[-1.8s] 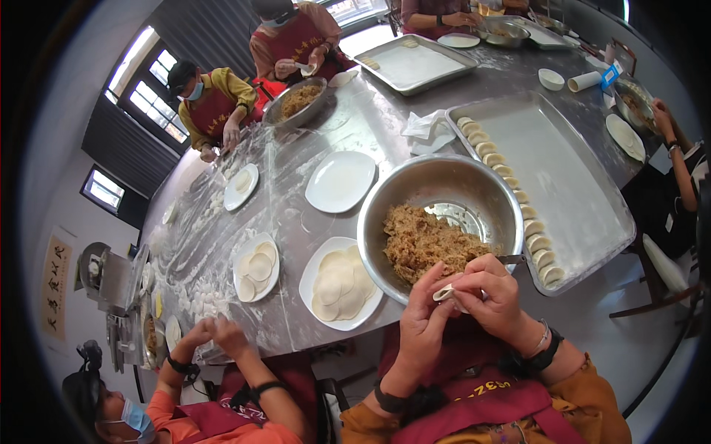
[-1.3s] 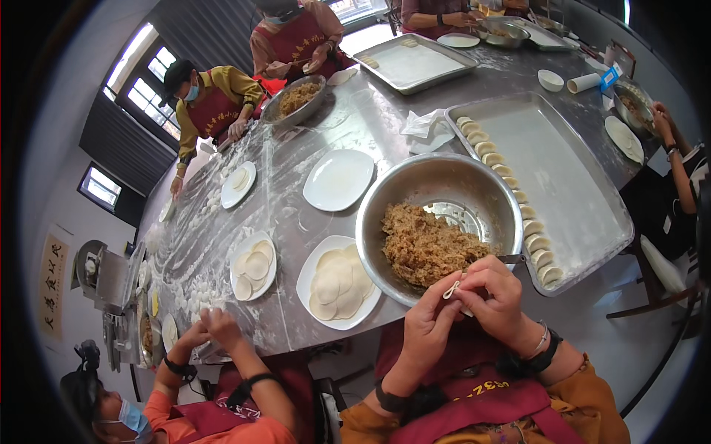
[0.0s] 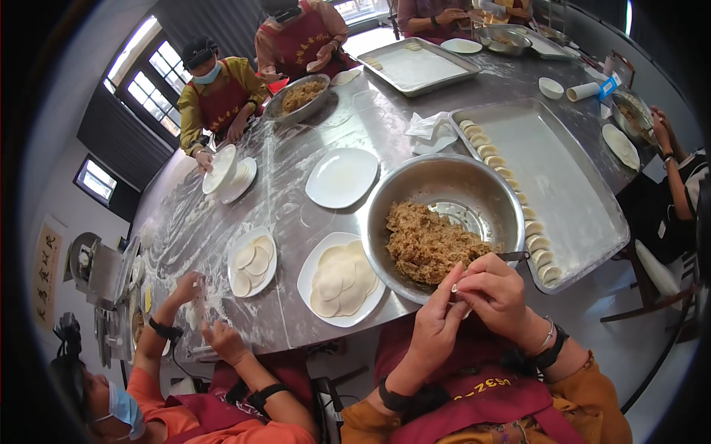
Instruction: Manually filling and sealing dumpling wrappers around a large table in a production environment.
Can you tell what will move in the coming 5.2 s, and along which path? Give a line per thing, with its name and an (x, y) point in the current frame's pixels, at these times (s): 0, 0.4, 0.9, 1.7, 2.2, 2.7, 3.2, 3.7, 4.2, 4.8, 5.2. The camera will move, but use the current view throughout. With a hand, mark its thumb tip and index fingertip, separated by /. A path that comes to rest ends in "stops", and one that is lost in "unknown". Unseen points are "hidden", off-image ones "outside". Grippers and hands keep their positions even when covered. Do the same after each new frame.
white dumpling: (457, 292) (476, 298) (484, 307) (465, 294) (467, 297) (471, 294) (467, 302) (465, 310) (470, 305) (475, 300) (483, 291)
left hand: (466, 302)/(456, 266) (466, 302)/(447, 260) (476, 301)/(474, 282) (471, 307)/(457, 273) (441, 295)/(462, 272) (443, 285)/(469, 269) (447, 278)/(478, 269) (442, 272)/(486, 278) (450, 273)/(484, 271) (446, 278)/(483, 274) (440, 276)/(480, 264)
right hand: (462, 290)/(465, 283) (462, 299)/(453, 295) (472, 299)/(468, 295) (471, 288)/(468, 280) (476, 279)/(465, 277) (487, 280)/(470, 271) (472, 288)/(462, 280) (471, 304)/(465, 301) (468, 320)/(466, 315) (480, 294)/(473, 289) (491, 285)/(480, 269)

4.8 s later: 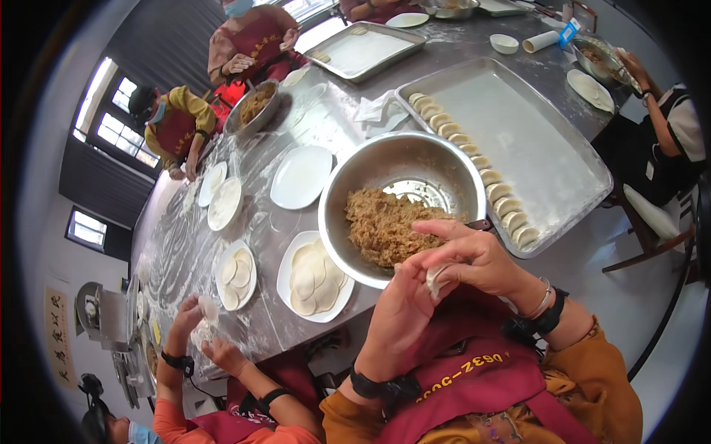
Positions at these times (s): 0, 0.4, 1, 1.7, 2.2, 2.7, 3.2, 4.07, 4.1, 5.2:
white dumpling: (435, 280) (443, 269) (452, 277) (505, 130) (546, 213) (539, 226) (537, 225) (555, 223) (554, 222) (545, 237)
left hand: (397, 262)/(441, 251) (390, 261)/(437, 240) (400, 250)/(442, 230) (296, 287)/(310, 266) (294, 280)/(304, 257) (284, 303)/(291, 280) (259, 308)/(262, 294) (322, 291)/(306, 277) (322, 291)/(306, 277) (307, 276)/(303, 277)
right hand: (441, 273)/(432, 269) (450, 261)/(436, 246) (452, 284)/(438, 260) (503, 126)/(501, 125) (549, 218)/(542, 213) (548, 224)/(541, 216) (545, 222)/(540, 216) (560, 221)/(556, 212) (560, 221)/(556, 211) (542, 242)/(537, 234)

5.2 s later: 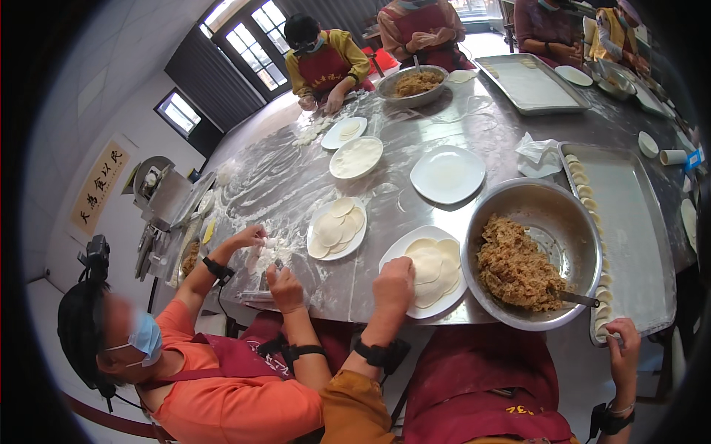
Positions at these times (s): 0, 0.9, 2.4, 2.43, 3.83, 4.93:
white dumpling: (614, 336) hidden (621, 324) stops
white dumpling wrapper: (423, 268) (431, 280) (442, 292) (442, 292) (493, 284) (500, 295)
flat metal filling spatula: (575, 299) (575, 299) (559, 275) (558, 275) (544, 276) (538, 294)
left hand: (412, 267)/(409, 266) (423, 281)/(421, 262) (436, 297)/(436, 273) (435, 296)/(436, 273) (455, 271)/(490, 261) (464, 280)/(503, 276)
right hand: (611, 339)/(612, 330) (595, 310)/(601, 287) (573, 277)/(566, 273) (574, 276)/(566, 273) (568, 307)/(567, 295) (578, 292)/(570, 288)

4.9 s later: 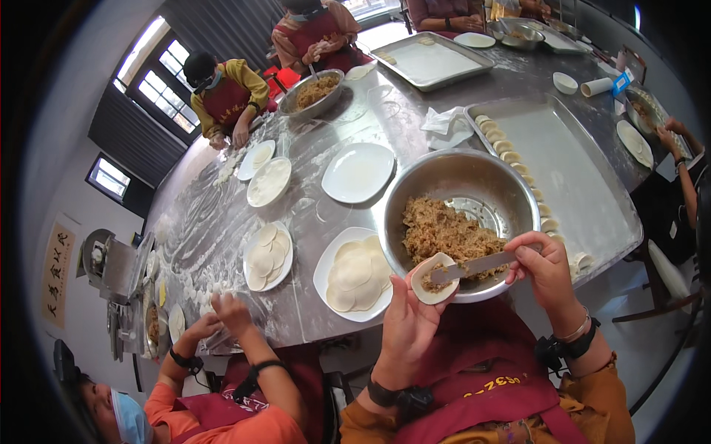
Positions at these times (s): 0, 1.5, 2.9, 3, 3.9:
white dumpling wrapper: (434, 279) (429, 282) (467, 301) stops
flat metal filling spatula: (475, 265) (484, 272) (523, 249) stops
left hand: (391, 275)/(433, 258) (386, 278)/(424, 262) (439, 293)/(470, 277) (451, 300)/(470, 279) (471, 316)/(464, 277)
right hand: (520, 250)/(509, 249) (529, 255)/(516, 254) (485, 314)/(485, 309) (482, 308)/(486, 304) (489, 303)/(487, 293)

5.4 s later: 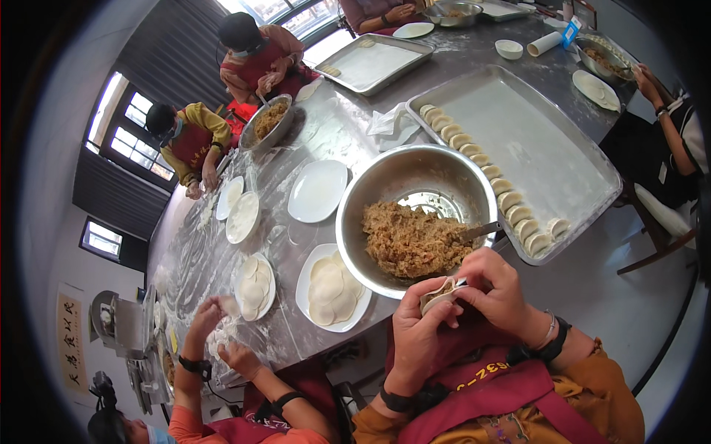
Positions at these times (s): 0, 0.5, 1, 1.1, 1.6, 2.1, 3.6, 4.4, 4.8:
left hand: (447, 303)/(443, 280) (447, 300)/(446, 279) (442, 297)/(435, 271) (443, 297)/(439, 273) (448, 301)/(432, 270) (449, 304)/(447, 276) (436, 300)/(430, 274) (439, 300)/(426, 272) (444, 303)/(434, 274)
right hand: (460, 290)/(462, 283) (460, 293)/(463, 286) (457, 292)/(460, 285) (456, 293)/(460, 286) (454, 294)/(456, 285) (453, 295)/(456, 288) (443, 295)/(445, 288) stops

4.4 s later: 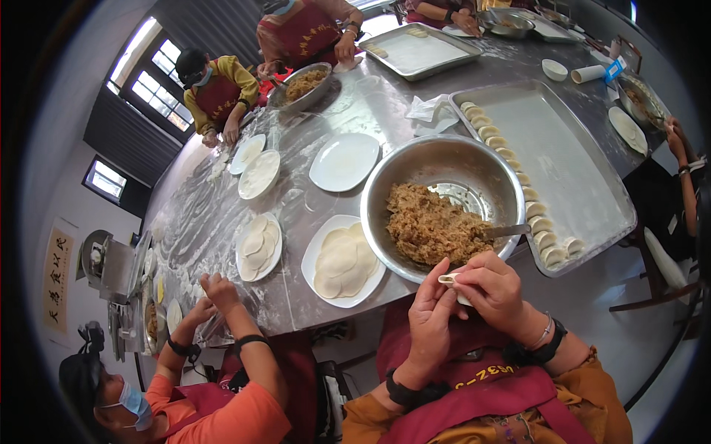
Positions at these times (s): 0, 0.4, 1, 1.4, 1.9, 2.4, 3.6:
white dumpling wrapper: (453, 285) (456, 288) (459, 288) (464, 291) (468, 291) (469, 283) (456, 276)
right hand: (458, 283)/(461, 277) (458, 285)/(462, 280) (461, 283)/(464, 277) (458, 283)/(456, 264) (460, 294)/(451, 283) (460, 289)/(454, 284) (454, 278)/(448, 260)

